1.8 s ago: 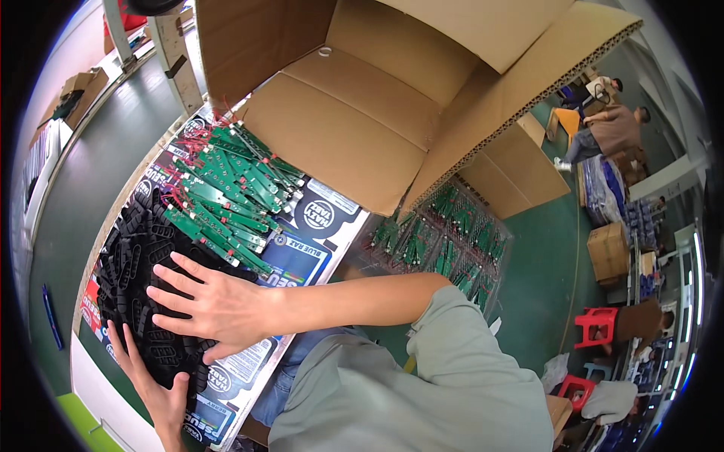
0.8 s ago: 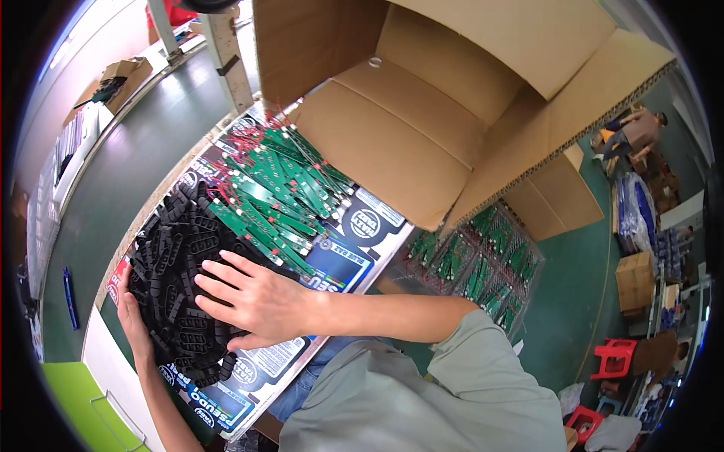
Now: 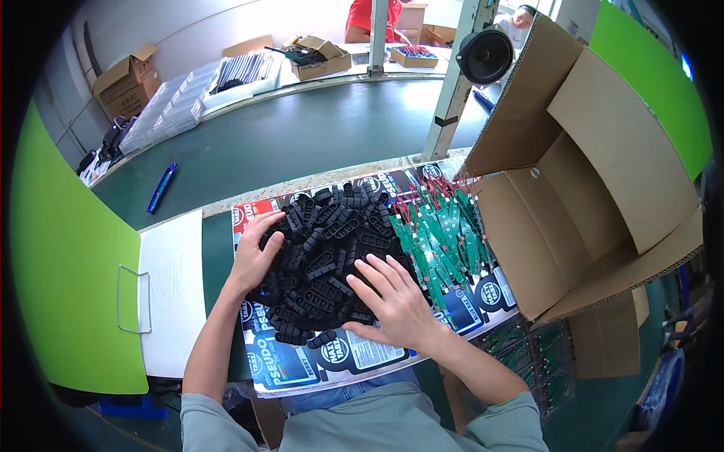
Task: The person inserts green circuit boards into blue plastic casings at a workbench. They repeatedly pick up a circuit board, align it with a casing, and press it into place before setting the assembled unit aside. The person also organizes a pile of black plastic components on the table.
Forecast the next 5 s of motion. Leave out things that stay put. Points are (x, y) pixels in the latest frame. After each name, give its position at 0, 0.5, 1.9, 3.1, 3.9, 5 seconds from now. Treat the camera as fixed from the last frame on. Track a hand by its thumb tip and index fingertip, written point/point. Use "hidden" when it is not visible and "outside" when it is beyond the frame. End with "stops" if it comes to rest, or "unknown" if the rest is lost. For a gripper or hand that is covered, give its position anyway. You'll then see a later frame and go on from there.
left hand: (282, 234)/(281, 215) (288, 238)/(284, 213) (314, 207)/(319, 193) (335, 195)/(339, 186) (364, 227)/(363, 209) (445, 275)/(434, 269)

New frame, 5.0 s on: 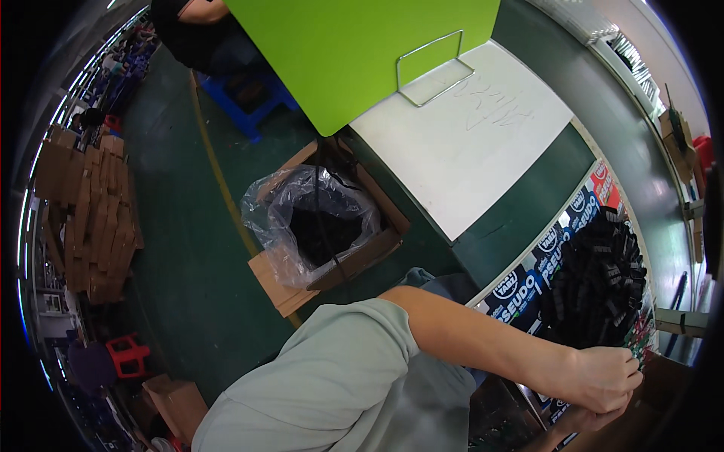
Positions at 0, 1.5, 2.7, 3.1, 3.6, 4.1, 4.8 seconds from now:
left hand: (614, 403)/(614, 391) (610, 247)/(614, 226) (591, 261)/(612, 223) (575, 291)/(611, 243) (535, 329)/(598, 294) (530, 339)/(591, 318) (537, 357)/(585, 351)
right hand: (610, 387)/(628, 384) (622, 332)/(633, 324) (563, 396)/(573, 390) (557, 397)/(568, 394) (551, 394)/(562, 392) (554, 394)/(567, 391) (550, 395)/(559, 392)

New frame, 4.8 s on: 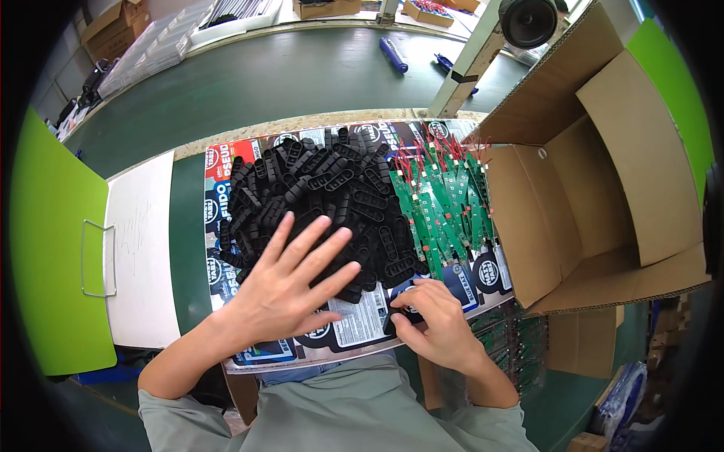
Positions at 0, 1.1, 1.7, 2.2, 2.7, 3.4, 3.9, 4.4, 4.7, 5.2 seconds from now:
blue plastic casing: (393, 54) (393, 54) (393, 54) (393, 54) (393, 54) (393, 54) (351, 26) (419, 104) (406, 285) (393, 295)
black oval button insert: (402, 318) (417, 310) (420, 310) (421, 311) (416, 311) (415, 304) (425, 295) (436, 287) (442, 288) (392, 294)
left hand: (331, 321)/(353, 269) (393, 292)/(405, 267) (407, 286)/(422, 258) (406, 292)/(411, 268) (402, 291)/(418, 264) (350, 84)/(350, 70) (325, 62)/(318, 54) (314, 152)/(331, 112) (355, 303)/(385, 268) (381, 314)/(387, 281)
right hand: (396, 317)/(398, 307) (413, 311)/(417, 301) (415, 308)/(420, 297) (418, 310)/(422, 299) (415, 308)/(420, 295) (408, 300)/(413, 289) (414, 315)/(415, 294) (431, 288)/(443, 274) (449, 291)/(462, 274) (404, 289)/(416, 283)

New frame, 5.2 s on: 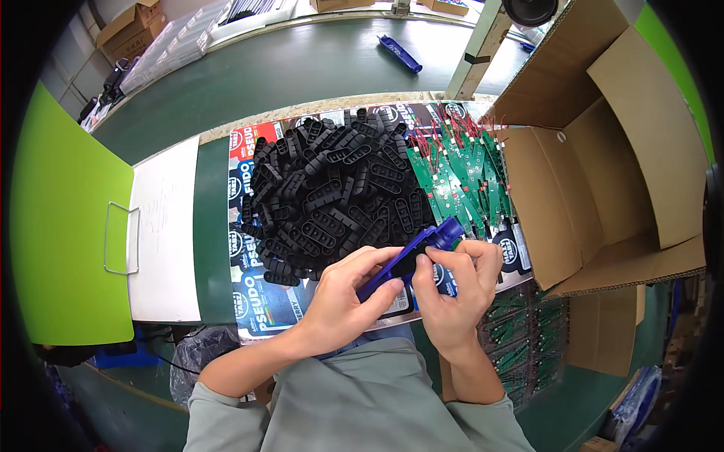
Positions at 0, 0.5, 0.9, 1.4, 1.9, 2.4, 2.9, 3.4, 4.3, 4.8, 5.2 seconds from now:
blue plastic casing: (405, 260) (415, 274) (377, 276) (368, 273) (327, 227) (274, 167) (274, 170) (283, 175) (278, 165) (272, 166) (265, 171)
green circuit board with red wires: hidden hidden hidden hidden (476, 189) (453, 163) (423, 165) (426, 153) (306, 153) (269, 182) (280, 187)
black oval button insert: (407, 264) (386, 272) (370, 277) (368, 273) (332, 228) (292, 166) (289, 172) (297, 185) (296, 159) (292, 160) hidden
left hand: (396, 286)/(403, 252) (388, 288)/(397, 267) (359, 287)/(364, 268) (354, 286)/(362, 267) (319, 244)/(325, 224) (287, 180)/(293, 167) (284, 187)/(292, 173) (287, 201)/(295, 182) (274, 176)/(295, 158) stops
right hand: (420, 260)/(431, 254) (412, 276)/(445, 236) (461, 214)/(469, 203) (443, 197)/(455, 190) (468, 180)/(481, 181) (443, 171)/(457, 141) (413, 150)/(421, 124) (427, 137)/(435, 108) (331, 118)/(336, 91) (287, 156)/(290, 132) (292, 163)/(288, 138)

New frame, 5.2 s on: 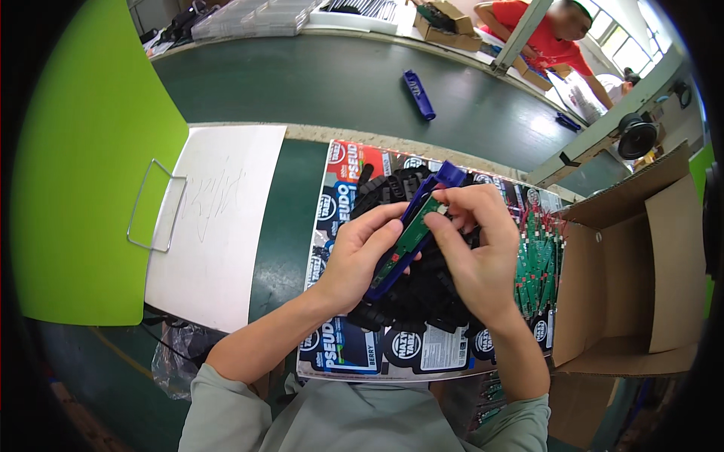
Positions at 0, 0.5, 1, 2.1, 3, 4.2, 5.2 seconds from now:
blue plastic casing: (412, 224) (461, 219) (479, 218) (390, 72) (234, 80) stops
blue plastic casing: (419, 95) (419, 95) (419, 95) (419, 95) (396, 66) (418, 192) (443, 221)
green circuit board with red wires: (408, 238) (456, 220) (475, 219) (392, 65) (235, 79) stops
black oval button insert: hidden hidden hidden (450, 234) (474, 249) (479, 225) (436, 229)
left hand: (397, 221)/(414, 207) (403, 240)/(411, 213) (399, 235)/(408, 208) (326, 91)/(326, 83) (356, 76)/(341, 68) (404, 209)/(408, 180) (423, 248)/(432, 221)
right hand: (432, 222)/(439, 197) (424, 214)/(452, 178) (424, 215)/(435, 191) (449, 247)/(451, 225) (462, 251)/(472, 234) (482, 231)/(490, 219) (450, 223)/(460, 216)

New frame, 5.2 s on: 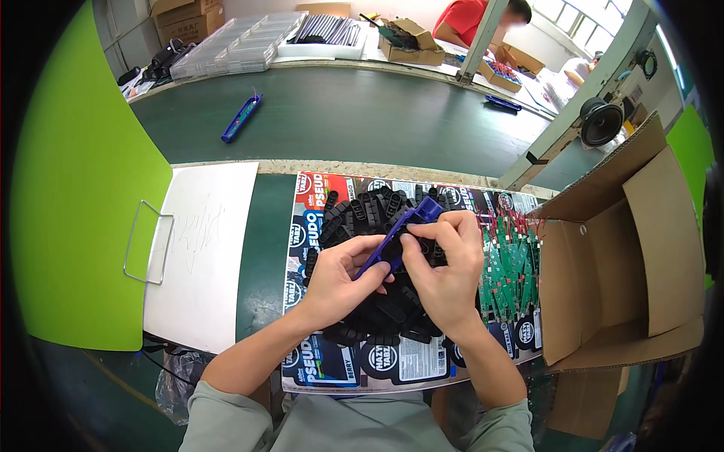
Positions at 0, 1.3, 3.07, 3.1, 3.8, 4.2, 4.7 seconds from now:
green circuit board with red wires: hidden (512, 250) (382, 261) (382, 261) (382, 260) (390, 243) (394, 240)
left hand: (386, 266)/(394, 239) (378, 261)/(382, 232) (371, 247)/(392, 228) (371, 247)/(392, 228) (371, 245)/(392, 227) (385, 260)/(392, 228) (383, 259)/(392, 230)
right hand: (407, 240)/(415, 232) (511, 247)/(518, 240) (403, 248)/(407, 225) (403, 247)/(407, 224) (400, 251)/(406, 227) (401, 246)/(413, 224) (397, 240)/(418, 213)

